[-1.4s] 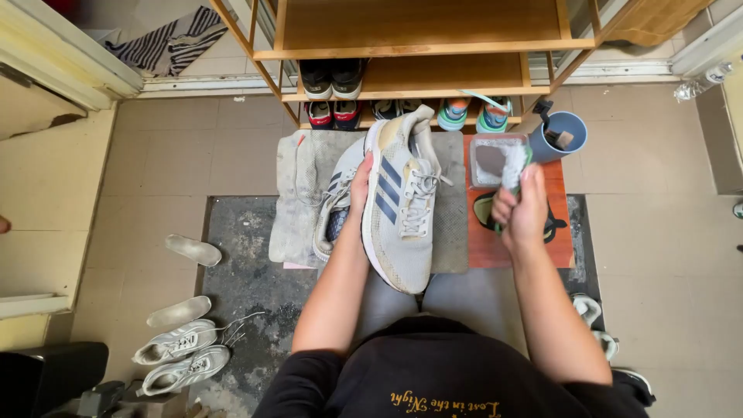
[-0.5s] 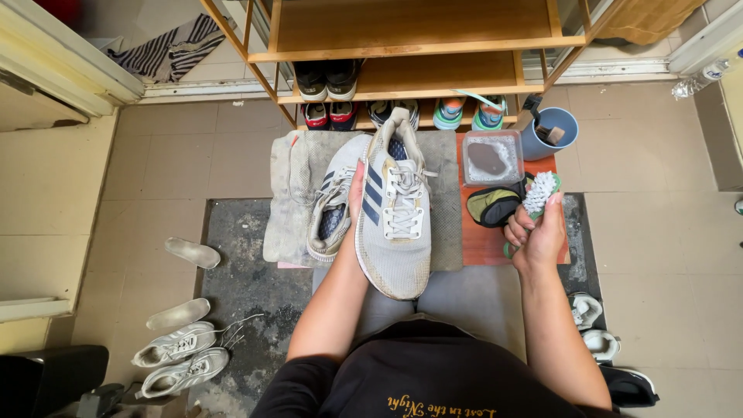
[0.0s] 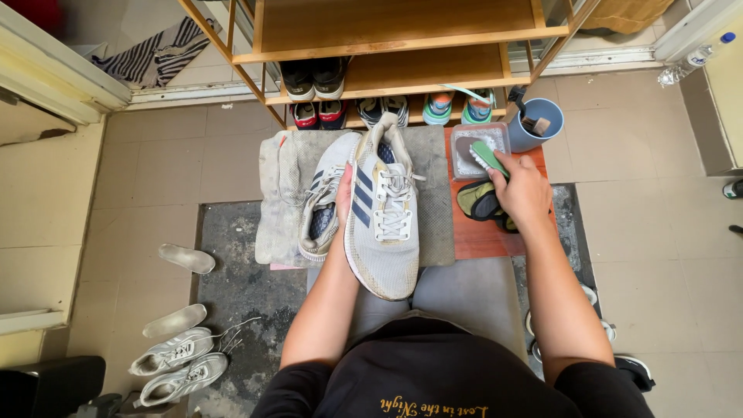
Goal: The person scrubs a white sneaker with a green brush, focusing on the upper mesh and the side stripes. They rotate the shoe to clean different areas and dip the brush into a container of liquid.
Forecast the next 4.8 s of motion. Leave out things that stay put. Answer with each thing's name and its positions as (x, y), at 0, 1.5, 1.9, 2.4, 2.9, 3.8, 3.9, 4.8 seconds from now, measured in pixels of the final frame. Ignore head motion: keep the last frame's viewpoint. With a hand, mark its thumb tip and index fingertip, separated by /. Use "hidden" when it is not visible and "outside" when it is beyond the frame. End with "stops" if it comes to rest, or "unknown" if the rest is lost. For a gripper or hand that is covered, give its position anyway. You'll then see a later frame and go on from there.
white sneaker with navy stripes: (382, 209) (379, 222) (381, 227) (383, 222) (379, 222) (373, 222) (374, 227) (379, 225)
green scrub brush: (491, 163) (456, 171) (446, 174) (439, 179) (432, 208) (432, 210) (440, 176) (434, 203)
left hand: (309, 183)/(339, 179) (369, 157)/(394, 160) (380, 172)/(398, 176) (383, 167)/(390, 179) (382, 170)/(384, 177) (371, 170)/(380, 172) (376, 170)/(393, 177) (368, 178)/(384, 181)
right hand: (492, 172)/(497, 156) (463, 179)/(460, 162) (448, 180)/(451, 165) (442, 185)/(459, 189) (433, 215)/(440, 209) (433, 218)/(444, 213) (446, 185)/(455, 175) (435, 209)/(444, 198)

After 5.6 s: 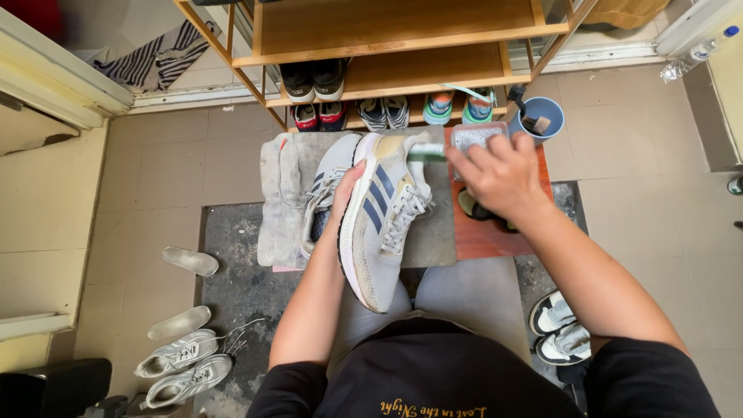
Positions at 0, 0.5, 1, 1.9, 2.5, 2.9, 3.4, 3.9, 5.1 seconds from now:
white sneaker with navy stripes: (377, 218) (392, 223) (405, 227) (399, 231) (398, 236) (407, 239) (405, 240) (414, 239) (406, 240)
green scrub brush: (435, 152) (442, 147) (439, 156) (438, 160) (454, 159) (458, 161) (449, 165) (465, 162) (469, 162)
left hand: (377, 163)/(398, 166) (376, 167)/(396, 172) (386, 169)/(402, 173) (377, 178)/(396, 184) (389, 176)/(406, 183) (389, 185)/(421, 183) (391, 177)/(425, 173) (393, 180)/(429, 175) (385, 191)/(415, 185)
right hand: (460, 164)/(451, 153) (473, 148)/(473, 152) (457, 154)/(463, 164) (458, 149)/(462, 158) (459, 155)/(489, 153) (434, 166)/(465, 171) (433, 168)/(476, 169) (448, 170)/(495, 164) (470, 153)/(513, 163)

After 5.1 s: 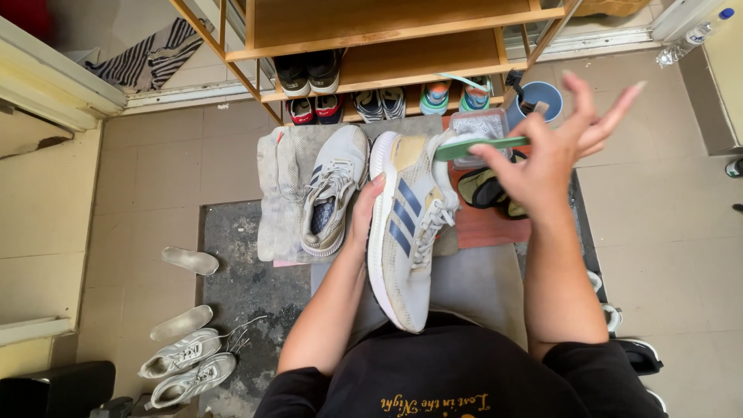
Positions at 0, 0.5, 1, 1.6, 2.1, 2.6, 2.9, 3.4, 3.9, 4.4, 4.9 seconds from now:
white sneaker with navy stripes: (406, 228) (398, 230) (397, 233) (387, 239) (390, 239) (395, 237) (395, 241) (397, 234) (394, 220) (389, 213) (372, 216)
green scrub brush: (470, 146) (472, 128) (468, 122) (446, 164) (459, 156) (469, 152) (472, 156) (464, 166) (460, 169) (447, 209) (440, 163)
left hand: (385, 178)/(415, 173) (387, 163)/(422, 163) (393, 160)/(427, 158) (391, 159)/(422, 157) (390, 163)/(420, 159) (395, 163)/(423, 160) (397, 169)/(425, 166) (397, 172)/(422, 168) (387, 170)/(394, 176) (386, 178)/(395, 173) (361, 170)/(386, 170)
right hand: (471, 136)/(515, 146) (477, 125)/(509, 135) (479, 120)/(507, 136) (445, 159)/(475, 168) (458, 149)/(487, 145) (468, 153)/(512, 146) (473, 156)/(514, 148) (446, 168)/(483, 160) (454, 164)/(490, 176) (440, 218)/(473, 208) (446, 176)/(476, 171)

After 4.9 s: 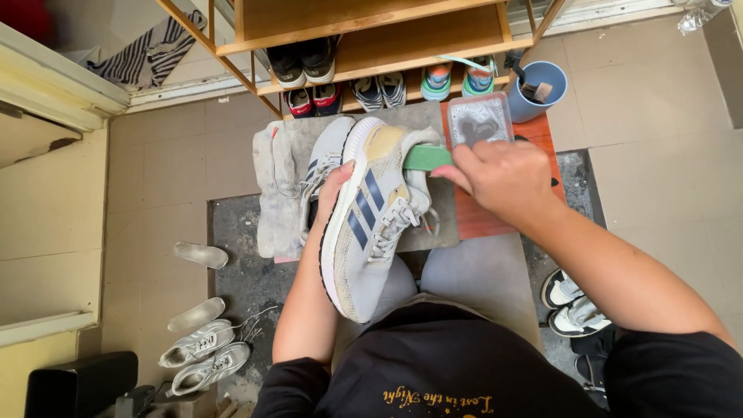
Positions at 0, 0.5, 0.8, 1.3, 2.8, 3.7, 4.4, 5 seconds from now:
white sneaker with navy stripes: (369, 215) (376, 223) (378, 222) (363, 227) (405, 226) (410, 234) (399, 235) (424, 213)
green scrub brush: (433, 159) (421, 146) (426, 141) (437, 142) (485, 161) (500, 138) (486, 135) (507, 140)
left hand: (355, 169)/(382, 166) (358, 161)/(379, 158) (338, 198)/(353, 194) (356, 161)/(370, 160) (386, 182)/(411, 189) (392, 185)/(425, 189) (406, 179)/(435, 183) (415, 203)/(415, 176)
right hand: (439, 173)/(472, 166) (437, 148)/(437, 152) (458, 139)/(456, 152) (487, 138)/(481, 147) (443, 186)/(463, 181) (452, 152)/(474, 136) (468, 140)/(473, 162) (481, 152)/(468, 154)

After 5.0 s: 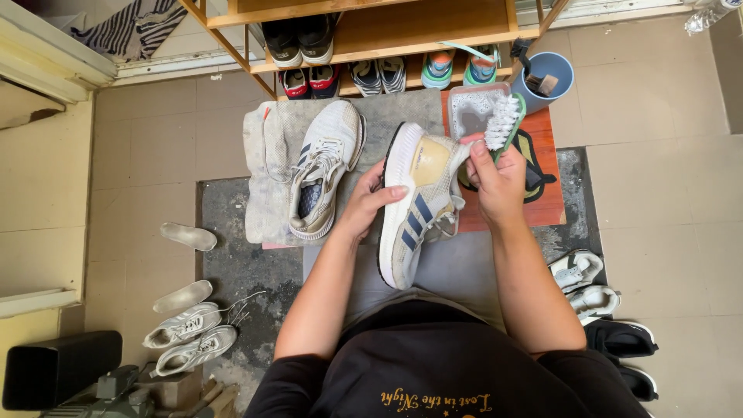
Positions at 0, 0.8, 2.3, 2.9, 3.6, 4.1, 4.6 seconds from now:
white sneaker with navy stripes: (416, 200) (400, 155) (360, 180) (374, 176) (391, 161) (379, 162) (382, 167)
green scrub brush: (504, 128) (487, 151) (494, 118) (475, 125) (444, 111) (431, 136) (430, 143)
left hand: (407, 190)/(408, 161) (404, 192)/(366, 144) (351, 199)/(344, 193) (371, 185)/(345, 146) (414, 158)/(383, 105) (390, 157)/(361, 118) (393, 164)/(364, 126)
right hand: (477, 139)/(464, 141) (454, 163)/(458, 149) (491, 131)/(504, 109) (487, 131)/(487, 127) (449, 128)/(458, 97) (431, 150)/(440, 121) (429, 157)/(443, 127)

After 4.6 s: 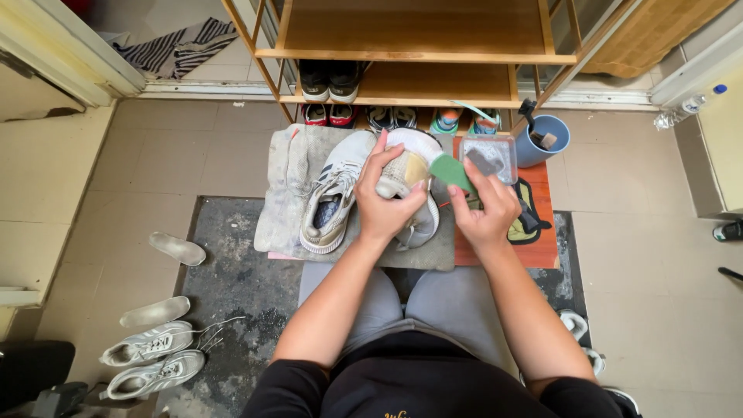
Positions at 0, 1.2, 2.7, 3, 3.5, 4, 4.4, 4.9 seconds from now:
white sneaker with navy stripes: (412, 186) (400, 218) (394, 217) (399, 217) (407, 220) stops
green scrub brush: (453, 174) (461, 168) (432, 173) (436, 168) (432, 164) (433, 156) (429, 151) (421, 157)
left hand: (422, 185)/(403, 149) (407, 154)/(398, 124) (410, 154)/(388, 152) (412, 154)/(391, 151) (417, 158)/(397, 146) (418, 161)/(400, 146) (414, 164)/(399, 147) (421, 174)/(400, 145)
right hand: (450, 186)/(465, 162) (460, 168)/(462, 152) (437, 183)/(432, 164) (443, 177)/(440, 163) (438, 171)/(436, 161) (439, 160)/(438, 152) (436, 155)/(433, 148) (429, 164)/(423, 154)

